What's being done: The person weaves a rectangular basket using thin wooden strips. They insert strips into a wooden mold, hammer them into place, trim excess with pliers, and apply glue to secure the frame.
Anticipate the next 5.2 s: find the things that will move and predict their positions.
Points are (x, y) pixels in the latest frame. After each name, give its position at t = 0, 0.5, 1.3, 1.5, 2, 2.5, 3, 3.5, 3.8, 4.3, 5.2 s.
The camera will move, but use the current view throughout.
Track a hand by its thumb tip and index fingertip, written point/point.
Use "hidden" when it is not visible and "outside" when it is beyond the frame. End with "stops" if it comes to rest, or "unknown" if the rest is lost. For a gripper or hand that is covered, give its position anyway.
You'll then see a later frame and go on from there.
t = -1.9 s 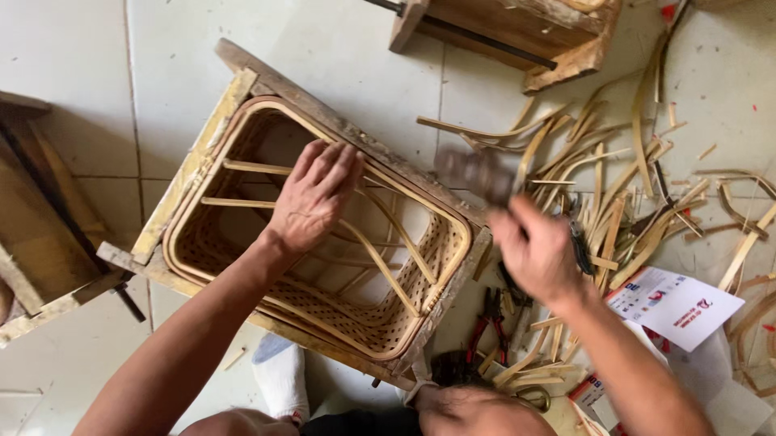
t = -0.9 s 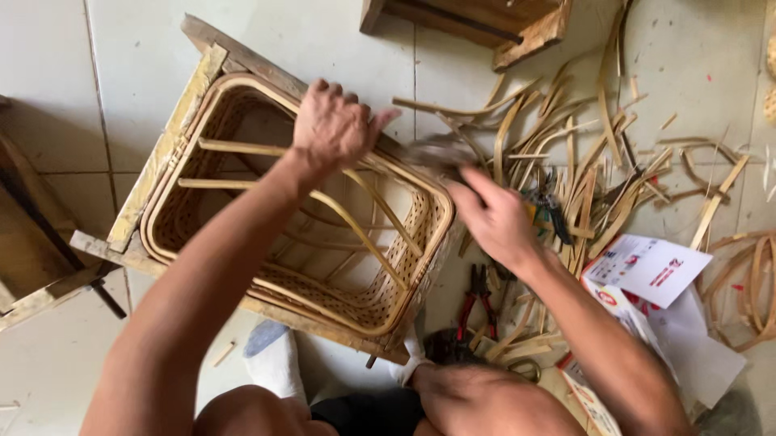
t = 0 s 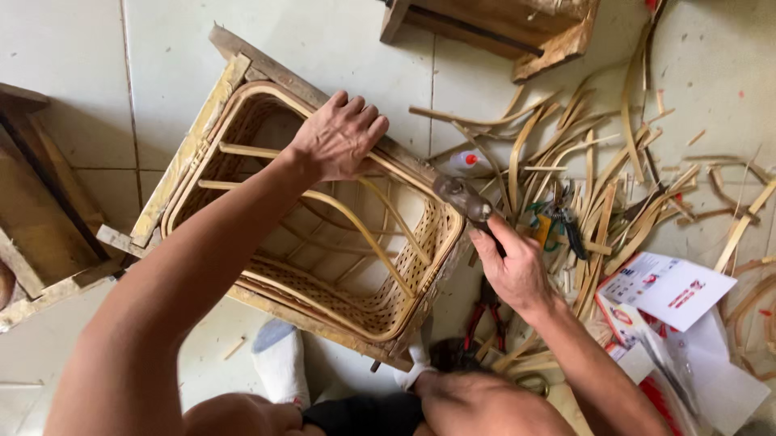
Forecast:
wooden mold with woven basket: (310, 211) (312, 215) (326, 220) (325, 222) (316, 217) (301, 207) (322, 199) (319, 216) (311, 211) (302, 203) (308, 205)
dark metal hammer: (473, 208) (438, 194) (279, 71) (290, 77) (505, 297) (454, 298) (451, 305) stops
bent bamboo strip: (361, 182) (361, 182) (361, 182) (361, 182) (361, 182) (361, 182) (361, 182) (340, 176) (331, 170) (341, 164) (327, 153)
left hand: (376, 163)/(370, 119) (376, 155)/(387, 110) (390, 172)/(381, 120) (391, 169)/(384, 119) (238, 108)/(204, 79) (238, 120)/(232, 99) (204, 156)/(188, 127) (205, 163)/(191, 132) (201, 154)/(201, 130) (246, 169)/(241, 141) (433, 266)/(414, 266)
right hand: (477, 231)/(473, 210) (449, 214)/(449, 182) (301, 85)/(282, 62) (318, 92)/(304, 66) (494, 303)/(496, 298) (449, 314)/(459, 298) (449, 208)/(451, 186) (349, 186)/(352, 190) (339, 183)/(344, 177) (377, 193)/(373, 211) (364, 174)/(364, 204)

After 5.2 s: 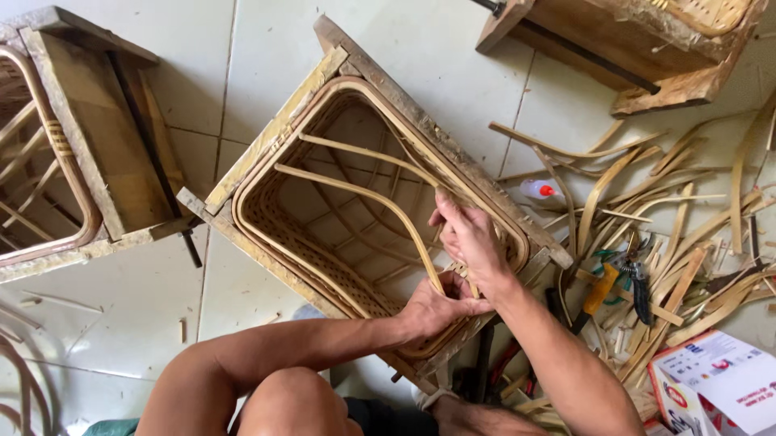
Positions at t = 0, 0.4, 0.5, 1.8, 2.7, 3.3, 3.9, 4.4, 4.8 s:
wooden mold with woven basket: (376, 218) (376, 218) (376, 218) (376, 218) (394, 189) (383, 183) (324, 181) (363, 187) (385, 199)
red-handled pliers: (509, 357) (509, 357) (509, 357) (509, 357) (509, 357) (509, 357) (509, 357) (525, 363) (569, 365)
bent bamboo strip: (412, 168) (412, 162) (412, 169) (415, 170) (422, 153) stops
left hand: (487, 308)/(466, 301) (480, 300)/(468, 294) (457, 313)/(455, 295) (291, 142)/(301, 118) (255, 177)/(239, 177) (255, 221)/(252, 227) (197, 234)/(215, 237) (234, 227)/(239, 221) (258, 213)/(258, 237)
right hand: (445, 199)/(434, 227) (441, 196)/(430, 221) (433, 213)/(437, 217) (319, 137)/(324, 133) (504, 285)/(516, 279) (544, 330)/(558, 317) (561, 336)/(565, 331) (501, 366)/(525, 357) (546, 350)/(557, 346)

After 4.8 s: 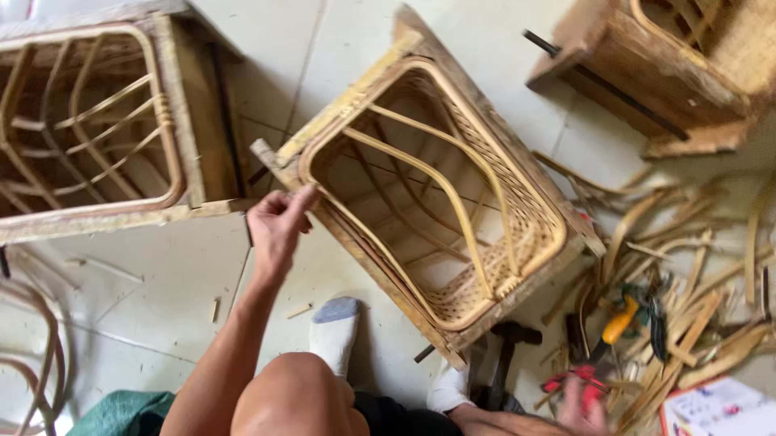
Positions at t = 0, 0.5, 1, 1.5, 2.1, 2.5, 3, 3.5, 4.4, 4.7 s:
wooden mold with woven basket: (427, 194) (428, 206) (439, 201) (428, 198) (439, 192) (436, 208) stops
red-handled pliers: (582, 378) (449, 250) (389, 200) (370, 190) (463, 194) (486, 140) (460, 130) (455, 127) (447, 129) (452, 142)
left hand: (310, 191)/(304, 213) (412, 241)/(424, 219) (338, 203)/(329, 228) (336, 190)/(321, 218) (357, 173)/(339, 179) (417, 101)/(414, 69) (419, 105)/(413, 64) (414, 102)/(409, 58) (413, 94)/(403, 71) (411, 77)/(399, 74)
right hand: (558, 363)/(569, 361) (445, 288)/(449, 288) (414, 232)/(399, 212) (396, 217)/(409, 213) (462, 238)/(444, 216) (487, 181)/(476, 175) (467, 155)/(457, 161) (456, 157)/(463, 169) (445, 153)/(451, 166) (453, 166)/(447, 171)

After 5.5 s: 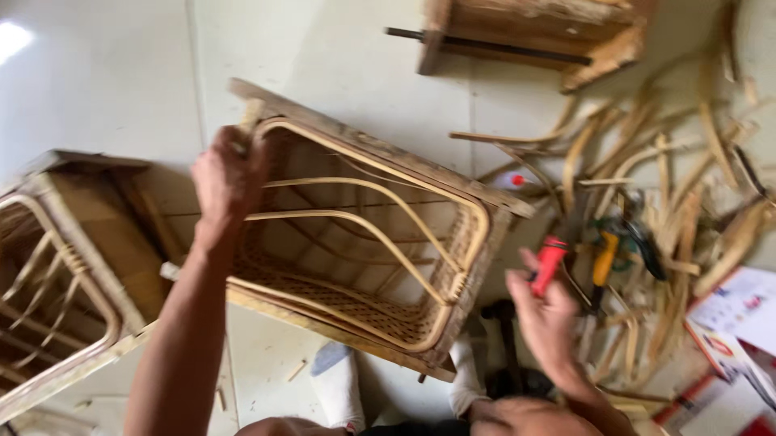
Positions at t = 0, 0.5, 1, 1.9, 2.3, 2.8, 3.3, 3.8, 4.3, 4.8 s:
wooden mold with woven basket: (352, 235) (348, 233) (360, 223) (357, 250) (354, 256) (331, 253) (350, 266) stops
red-handled pliers: (554, 249) (507, 217) (497, 140) (199, 245) (153, 259) (484, 174) (542, 287) (491, 265) stops
left hand: (260, 139)/(249, 145) (260, 140)/(241, 143) (236, 202)/(220, 198) (247, 241)/(232, 245) (247, 242)/(223, 235) (282, 225)/(260, 195) (329, 197)/(332, 173) (296, 208)/(300, 181) (300, 208)/(298, 201) (282, 225)/(286, 225)
right hand: (514, 276)/(518, 261) (486, 247)/(500, 249) (484, 177)/(499, 166) (285, 262)/(301, 253) (239, 256)/(264, 253) (493, 227)/(492, 221) (544, 314)/(561, 296) (349, 198)/(339, 210) (340, 187)/(331, 197) (337, 191)/(329, 201)

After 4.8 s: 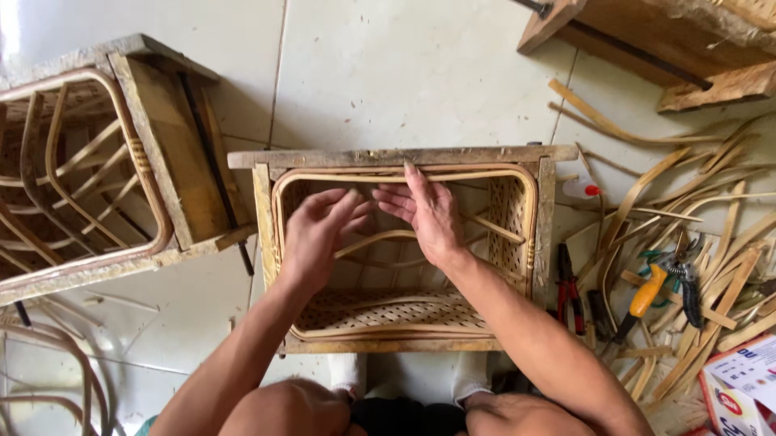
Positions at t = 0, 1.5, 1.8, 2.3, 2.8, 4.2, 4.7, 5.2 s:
wooden mold with woven basket: (403, 251) (384, 246) (377, 247) (363, 250) (366, 256) (429, 245) (428, 233) (430, 237)
dark metal hammer: (521, 367) (521, 367) (521, 367) (522, 361) (607, 361) (247, 223) (230, 209) (223, 236)
left hand: (352, 193)/(352, 192) (397, 144)/(374, 146) (423, 195)/(392, 130) (423, 182)/(403, 141) (429, 183)/(411, 133) (437, 156)/(426, 148) (427, 173)/(422, 148) (421, 152)/(416, 145)
right hand: (413, 170)/(397, 176) (403, 172)/(385, 186) (607, 279)/(596, 272) (507, 374)/(532, 362) (562, 380)/(567, 349) (327, 228)/(312, 194) (315, 224)/(301, 192) (303, 238)/(287, 205)

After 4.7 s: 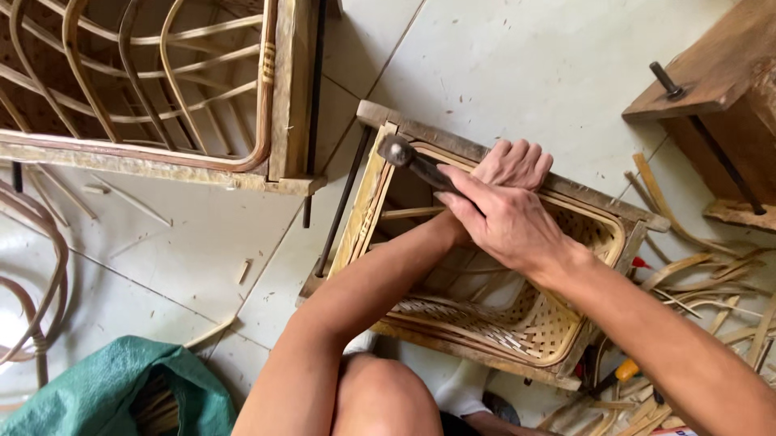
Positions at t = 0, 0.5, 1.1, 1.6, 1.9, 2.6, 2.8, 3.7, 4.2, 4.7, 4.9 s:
wooden mold with woven basket: (479, 248) (480, 253) (480, 243) (488, 237) (485, 239) (503, 220) (503, 220) (470, 235) (481, 224) (470, 227) (472, 231)
dark metal hammer: (418, 163) (402, 185) (382, 220) (392, 231) (398, 187) (371, 231) (350, 234) (599, 383) (537, 382) (529, 381) (566, 384)
left hand: (514, 197)/(523, 173) (518, 176)/(521, 169) (360, 250)/(333, 210) (354, 240)/(339, 212) (355, 240)/(336, 207) (344, 299)/(317, 225) (331, 297)/(297, 227) (421, 335)/(442, 300) (413, 319)/(430, 296) (404, 328)/(428, 299) (405, 330)/(431, 303)
right hand: (449, 207)/(443, 170) (433, 215)/(426, 177) (415, 247)/(405, 205) (425, 261)/(419, 217) (429, 225)/(425, 189) (402, 270)/(393, 230) (386, 271)/(381, 232) (592, 417)/(598, 399) (561, 424)/(565, 408) (553, 427)/(561, 400) (569, 422)/(575, 410)

